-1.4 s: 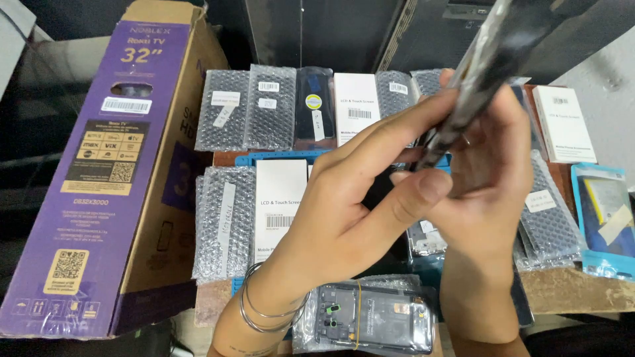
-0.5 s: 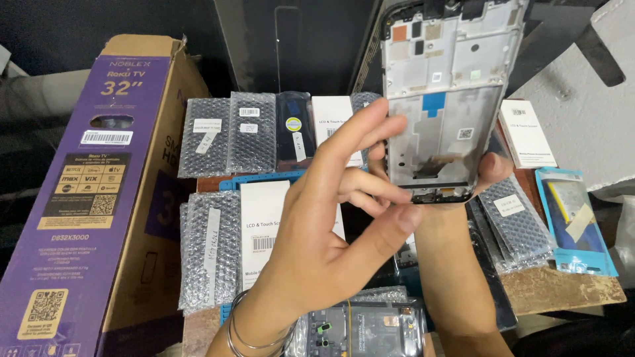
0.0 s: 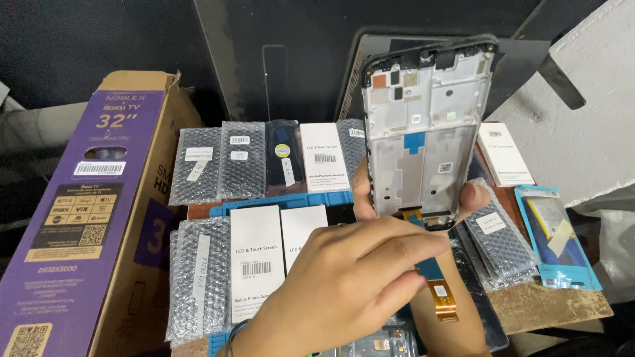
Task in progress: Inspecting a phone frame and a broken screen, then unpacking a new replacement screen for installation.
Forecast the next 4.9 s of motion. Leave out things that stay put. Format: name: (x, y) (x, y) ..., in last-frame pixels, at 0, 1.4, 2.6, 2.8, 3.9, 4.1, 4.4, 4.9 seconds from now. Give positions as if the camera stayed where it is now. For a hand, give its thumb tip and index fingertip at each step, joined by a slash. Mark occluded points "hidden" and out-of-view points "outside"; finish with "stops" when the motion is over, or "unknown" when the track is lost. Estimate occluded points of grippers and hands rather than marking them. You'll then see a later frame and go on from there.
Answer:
phone screen with silver inner frame and flex cable: (424, 134) (416, 157) (434, 160) (437, 160) (437, 139) (440, 146) (445, 147) (501, 277)
left hand: (418, 269)/(441, 243) (423, 290)/(453, 275) (457, 318)/(454, 283) (455, 322)/(456, 285) (433, 305)/(431, 236) (429, 305)/(430, 225) (418, 303)/(417, 216) (395, 314)/(386, 228)
right hand: (417, 214)/(398, 176) (433, 205)/(391, 180) (492, 206)/(373, 198) (497, 210)/(372, 208) (483, 186)/(423, 133) (488, 190)/(433, 132) (491, 198)/(444, 143) (481, 298)/(512, 268)

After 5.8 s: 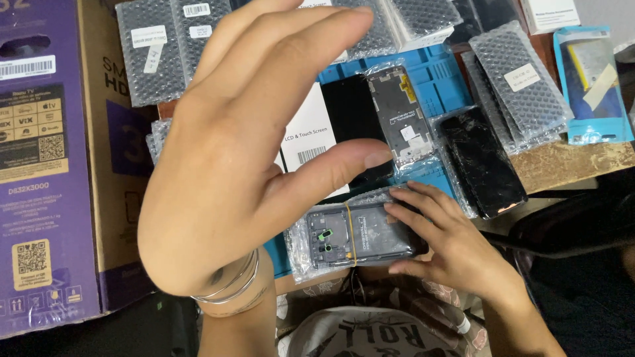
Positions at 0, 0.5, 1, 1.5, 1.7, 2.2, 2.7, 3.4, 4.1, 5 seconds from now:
black replacement screen with dark frame: (365, 234) (385, 238) (422, 246) (460, 250) (496, 236) (420, 195) (355, 68) (363, 71) (358, 84) (350, 87)
clear plastic sleeve with round yellow sticker: (361, 234) (382, 238) (417, 247) (455, 250) (491, 237) (414, 191) (349, 67) (360, 71) (354, 83) (346, 88)
bundle of bubble wrap bags with rubber band: (349, 236) (362, 232) (370, 224) (357, 230) (360, 232) (354, 234) stops
left hand: (390, 159)/(371, 45) (377, 293)/(378, 189) (351, 270)/(339, 205) (351, 271)/(337, 211) (351, 271)/(337, 213) (330, 180)/(324, 145) (238, 49)/(245, 36) (264, 74)/(258, 63) (288, 104)/(260, 71) (287, 95)/(246, 83)
right hand: (389, 273)/(388, 207) (395, 267)/(395, 207) (443, 267)/(438, 224) (497, 276)/(485, 245) (518, 262)/(520, 234) (447, 204)/(425, 198) (392, 70)/(400, 63) (411, 76)/(409, 68) (404, 78)/(403, 73) (415, 83)/(408, 100)

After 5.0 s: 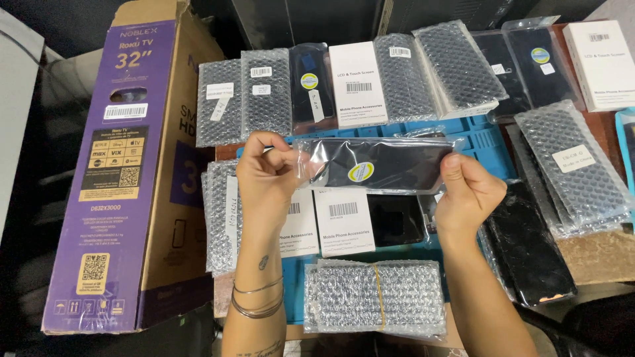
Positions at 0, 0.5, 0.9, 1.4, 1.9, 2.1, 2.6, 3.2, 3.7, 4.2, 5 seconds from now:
black replacement screen with dark frame: (381, 165) (379, 168) (389, 173) (392, 166) (384, 162) (390, 156) (402, 160) (383, 176) (382, 169) (377, 154) (392, 167)
clear plastic sleeve with round yellow sticker: (377, 165) (375, 167) (385, 172) (387, 166) (380, 162) (386, 156) (398, 160) (379, 175) (378, 169) (372, 154) (388, 167)
left hand: (324, 164)/(289, 151) (322, 163)/(286, 155) (327, 162)/(314, 150) (329, 168)/(318, 154) (330, 171)/(315, 142) (332, 164)/(318, 134) (346, 177)/(337, 137) (314, 172)/(333, 164) (310, 172)/(316, 156) (320, 172)/(311, 176) (341, 173)/(342, 171)
right hand: (450, 157)/(443, 172) (452, 153)/(441, 182) (472, 160)/(460, 197) (483, 147)/(474, 154) (466, 143)/(461, 141) (474, 145)/(466, 143) (489, 140)/(473, 137) (425, 157)/(408, 150) (502, 176)/(403, 148) (451, 145)/(418, 160) (475, 131)/(464, 137)

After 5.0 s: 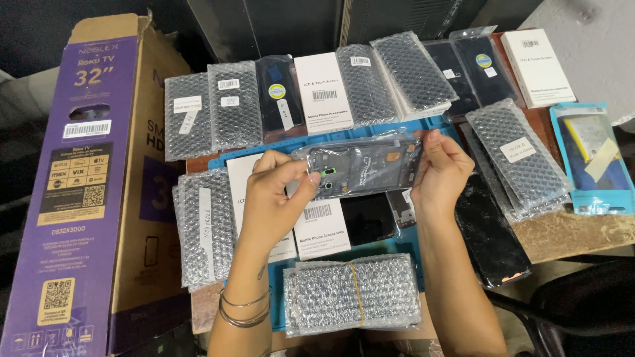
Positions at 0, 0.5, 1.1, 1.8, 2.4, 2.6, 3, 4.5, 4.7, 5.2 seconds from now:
black replacement screen with dark frame: (361, 168) (368, 153) (340, 72) (438, 91) (292, 56) (195, 91) (193, 110) (278, 61) (282, 51) (271, 56)
clear plastic sleeve with round yellow sticker: (357, 168) (363, 153) (337, 69) (443, 88) (283, 56) (179, 93) (173, 111) (288, 65) (293, 52) (280, 56)
left hand: (313, 176)/(313, 173) (299, 153)/(299, 149) (199, 98)/(203, 92) (286, 106)/(287, 95) (158, 102)/outside (172, 104)/(73, 4) (171, 132)/(80, 37) (307, 73)/(318, 0) (257, 109)/outside (137, 47)/(138, 19)
right hand: (433, 130)/(424, 136) (457, 121)/(442, 129) (496, 65)/(470, 128) outside/(574, 172) (437, 71)/(410, 122) (323, 92)/(323, 143) (315, 121)/(319, 161) (344, 120)/(357, 77) (362, 109)/(376, 61) (367, 116)/(385, 43)

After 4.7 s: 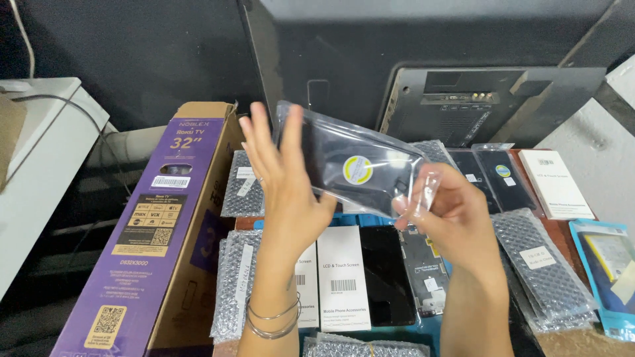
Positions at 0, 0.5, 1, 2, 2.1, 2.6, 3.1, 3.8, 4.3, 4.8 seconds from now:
black replacement screen with dark frame: (347, 162) (339, 164) (330, 163) (354, 168) (359, 171) (383, 352) outside (634, 272) (541, 228) (451, 213)
clear plastic sleeve with round yellow sticker: (355, 164) (345, 165) (338, 163) (357, 168) (361, 171) (386, 341) outside (363, 227) (347, 203) (375, 286)
left hand: (321, 196)/(296, 109) (258, 152)/(258, 133) (251, 148)/(250, 133) (270, 150)/(272, 151) (271, 152)/(277, 156) outside outside (277, 270)/(297, 269) (279, 226)/(294, 214) (326, 200)/(340, 186)
right hand: (400, 208)/(414, 176) (403, 212)/(421, 164) (397, 210)/(411, 164) (415, 187)/(425, 185) (420, 190)/(429, 190) (459, 356)/(455, 338) outside outside outside (549, 186)/(536, 207)

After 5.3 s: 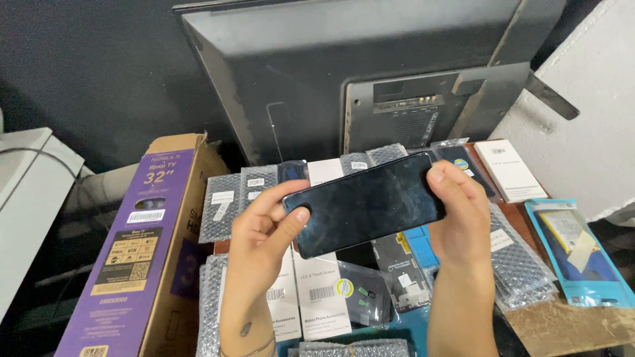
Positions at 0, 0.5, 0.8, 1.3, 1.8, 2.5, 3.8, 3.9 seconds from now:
black replacement screen with dark frame: (363, 204) (376, 211) (378, 212) (383, 212) (376, 212) (357, 170) (368, 192) (371, 192)
left hand: (304, 213)/(306, 185) (292, 235)/(301, 193) (295, 254)/(305, 195) (302, 253)/(312, 204) (287, 236)/(295, 193) (248, 215)/(239, 184) (320, 226)/(319, 185) (322, 224)/(322, 184)
right hand: (432, 174)/(437, 196) (448, 173)/(447, 197) (455, 174)/(452, 199) (459, 176)/(442, 168) (453, 180)/(446, 194) (420, 201)/(421, 199) (376, 218)/(390, 181) (375, 216)/(391, 182)

